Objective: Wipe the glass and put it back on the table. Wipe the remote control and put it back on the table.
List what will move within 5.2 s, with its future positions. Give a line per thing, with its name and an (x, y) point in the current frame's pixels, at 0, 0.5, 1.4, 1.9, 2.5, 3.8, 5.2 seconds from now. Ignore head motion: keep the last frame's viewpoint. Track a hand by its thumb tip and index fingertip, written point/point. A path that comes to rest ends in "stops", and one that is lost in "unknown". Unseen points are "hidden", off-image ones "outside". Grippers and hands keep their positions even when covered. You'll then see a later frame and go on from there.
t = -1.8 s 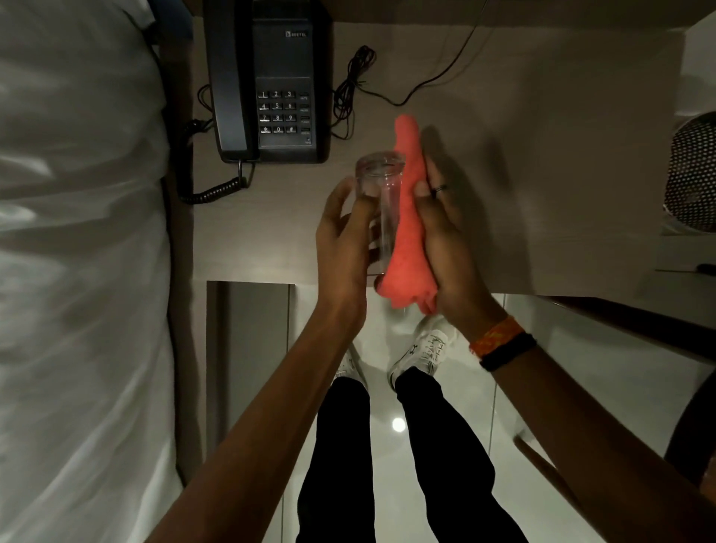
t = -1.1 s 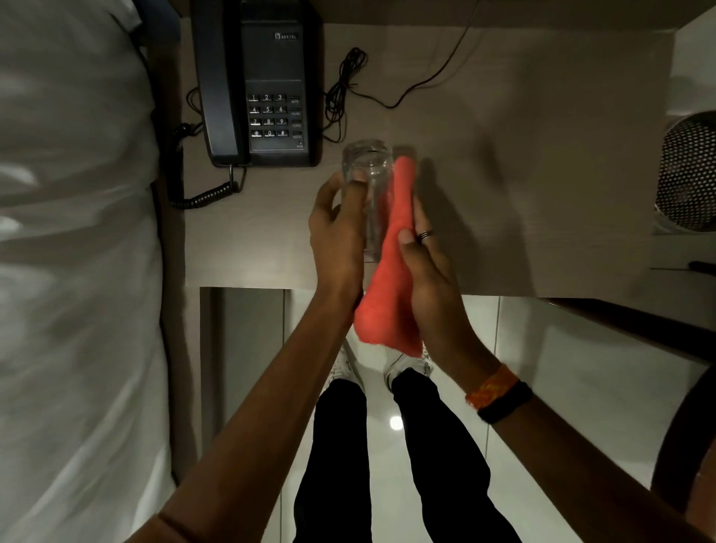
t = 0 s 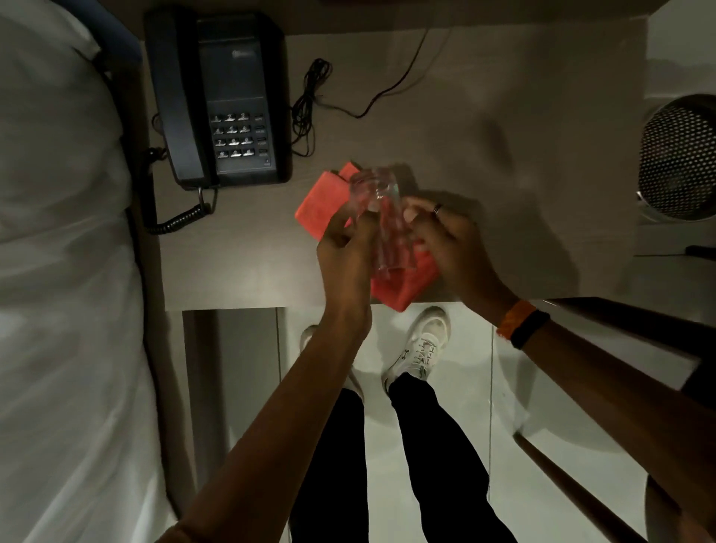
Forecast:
clear drinking glass: (384, 222) (594, 38) (619, 13) stops
red-orange cleaning cloth: (369, 235) (369, 235) (369, 235) (369, 235) hidden (363, 214) (340, 197)
black remote control: hidden hidden hidden outside outside (277, 256) (323, 236)
left hand: (375, 207)/(378, 209) (592, 82)/(556, 26) (408, 191)/(385, 153) outside outside (259, 245)/(278, 223) (301, 217)/(321, 191)
right hand: (406, 217)/(393, 220) (571, 94)/(613, 38) (430, 195)/(438, 155) outside outside (361, 240)/(340, 215) (314, 145)/(324, 112)

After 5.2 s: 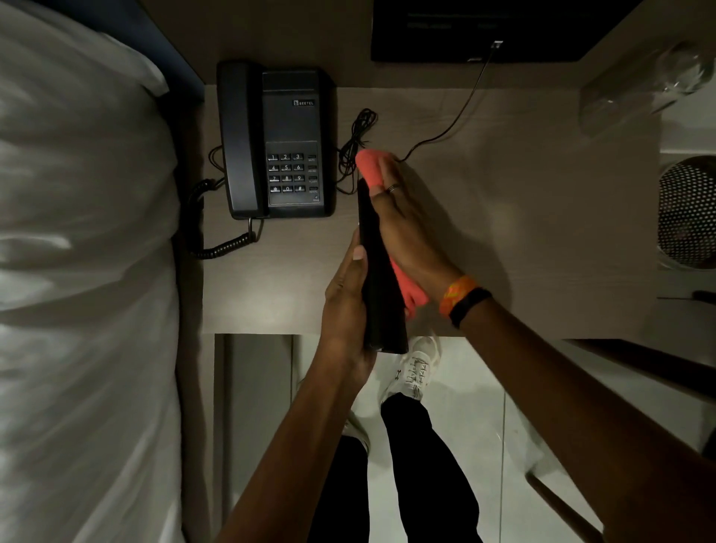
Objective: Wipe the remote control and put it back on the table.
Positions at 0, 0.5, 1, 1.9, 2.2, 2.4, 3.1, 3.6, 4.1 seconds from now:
red-orange cleaning cloth: (392, 235) (395, 254) (399, 272) (402, 225) (387, 252) (382, 295) (399, 296) stops
black remote control: (380, 272) (372, 265) (399, 294) (407, 301) (381, 290) (381, 278) (317, 267) (520, 212) (549, 191)
left hand: (360, 253)/(377, 230) (370, 255)/(378, 243) (383, 276)/(400, 261) (384, 292)/(400, 266) (367, 284)/(381, 258) (366, 285)/(381, 267) (298, 273)/(308, 245) (497, 223)/(499, 206) (522, 207)/(524, 188)

